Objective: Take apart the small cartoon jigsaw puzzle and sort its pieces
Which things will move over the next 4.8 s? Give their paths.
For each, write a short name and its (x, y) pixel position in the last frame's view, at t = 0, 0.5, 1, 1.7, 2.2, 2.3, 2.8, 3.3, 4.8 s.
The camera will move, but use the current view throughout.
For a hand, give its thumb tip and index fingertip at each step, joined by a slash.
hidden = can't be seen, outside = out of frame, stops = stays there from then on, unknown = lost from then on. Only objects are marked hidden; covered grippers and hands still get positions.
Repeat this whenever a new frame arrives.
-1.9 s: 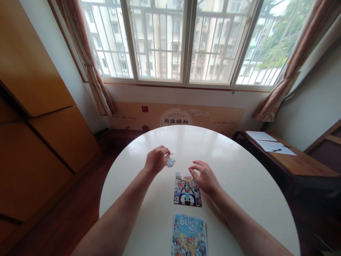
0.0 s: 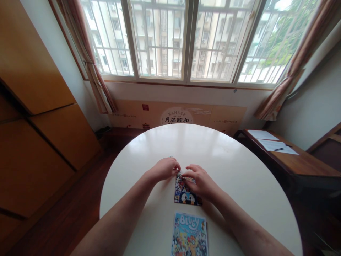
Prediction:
pale jigsaw piece: (178, 173) (179, 173) (179, 170) (165, 169) hidden hidden hidden hidden hidden
left hand: (176, 171)/(181, 173) (176, 171)/(179, 173) (178, 170)/(181, 170) (162, 170)/(165, 168) (168, 162)/(167, 162) (173, 166)/(173, 165) (179, 175)/(182, 175) (179, 176)/(182, 176) (167, 156)/(169, 156)
right hand: (187, 181)/(182, 178) (187, 183)/(181, 179) (186, 183)/(181, 179) (187, 183)/(181, 179) (188, 179)/(184, 176) (189, 177)/(185, 175) (197, 174)/(193, 173) (195, 178)/(191, 177) (191, 181)/(189, 181)

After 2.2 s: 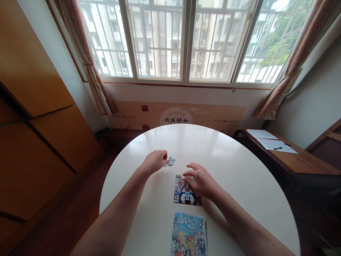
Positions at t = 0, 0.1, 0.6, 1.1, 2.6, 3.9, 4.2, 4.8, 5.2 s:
left hand: (167, 162)/(166, 162) (172, 166)/(172, 165) (179, 175)/(181, 175) (178, 176)/(181, 176) (167, 157)/(169, 157) (160, 166)/(161, 165) (159, 167)/(161, 166) (158, 165)/(159, 164) (159, 167)/(161, 165)
right hand: (187, 179)/(183, 176) (188, 177)/(185, 175) (196, 174)/(192, 173) (194, 178)/(190, 177) (190, 181)/(189, 181) (194, 175)/(191, 174) stops

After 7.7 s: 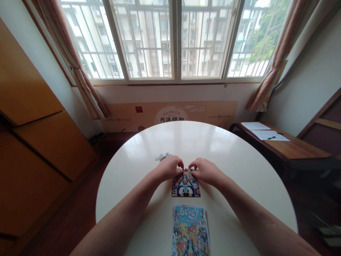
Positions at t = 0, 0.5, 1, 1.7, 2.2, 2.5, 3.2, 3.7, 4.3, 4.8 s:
multicolored jigsaw piece: (185, 171) (186, 170) (186, 171) (163, 154) hidden hidden hidden hidden hidden hidden
left hand: (181, 172)/(183, 170) (181, 172)/(183, 171) (181, 172)/(183, 172) (161, 155)/(161, 155) (164, 154)/(165, 154) (186, 170)/(184, 170) (185, 171)/(188, 171) stops

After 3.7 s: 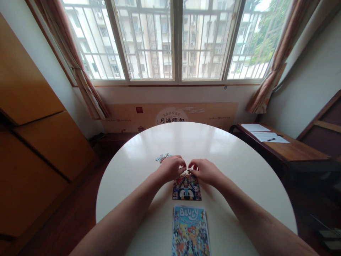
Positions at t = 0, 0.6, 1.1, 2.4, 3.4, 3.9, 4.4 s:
dark jigsaw piece: (189, 171) (190, 171) (189, 171) (190, 164) stops
brownish jigsaw piece: (185, 174) (186, 173) (187, 173) (186, 165) (169, 149) hidden hidden
left hand: (185, 169)/(186, 170) (186, 171)/(188, 172) (186, 170)/(187, 171) (183, 166)/(184, 167) (165, 151)/(167, 152) (157, 156)/(159, 158) (161, 160)/(161, 162)
right hand: (192, 171)/(189, 170) (192, 171)/(189, 170) (191, 171)/(189, 170) (192, 164)/(188, 164) stops

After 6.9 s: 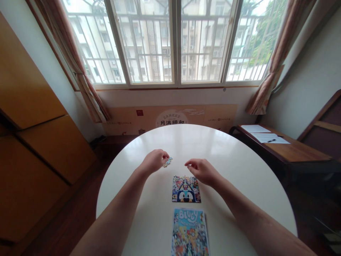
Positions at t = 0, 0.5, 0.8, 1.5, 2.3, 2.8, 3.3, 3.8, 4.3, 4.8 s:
colorful jigsaw piece: hidden (176, 179) (176, 179) (177, 177) (177, 177) (163, 157) hidden hidden hidden hidden
left hand: (166, 159)/(169, 160) (175, 180)/(177, 179) (175, 180)/(176, 179) (176, 180)/(176, 178) (176, 177)/(176, 177) (162, 158)/(162, 158) (157, 159)/(157, 158) (178, 175)/(180, 175) (178, 179)/(179, 181) (178, 177)/(179, 179)
right hand: (189, 167)/(185, 167) (190, 177)/(183, 178) (190, 178)/(183, 180) (190, 181)/(181, 182) (191, 181)/(182, 183) (190, 181)/(182, 182) (190, 181)/(182, 183) (191, 179)/(185, 181) stops

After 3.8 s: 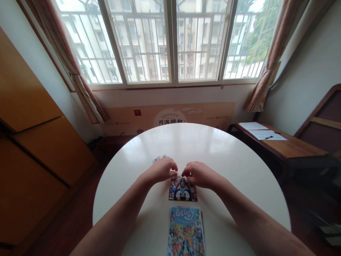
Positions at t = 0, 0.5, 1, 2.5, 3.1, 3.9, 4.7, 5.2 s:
left hand: (175, 174)/(177, 174) (175, 178)/(176, 180) (175, 177)/(176, 178) (160, 156)/(160, 156) (156, 159)/(156, 158) (180, 175)/(181, 174) (183, 178)/(182, 176) (180, 176)/(182, 176)

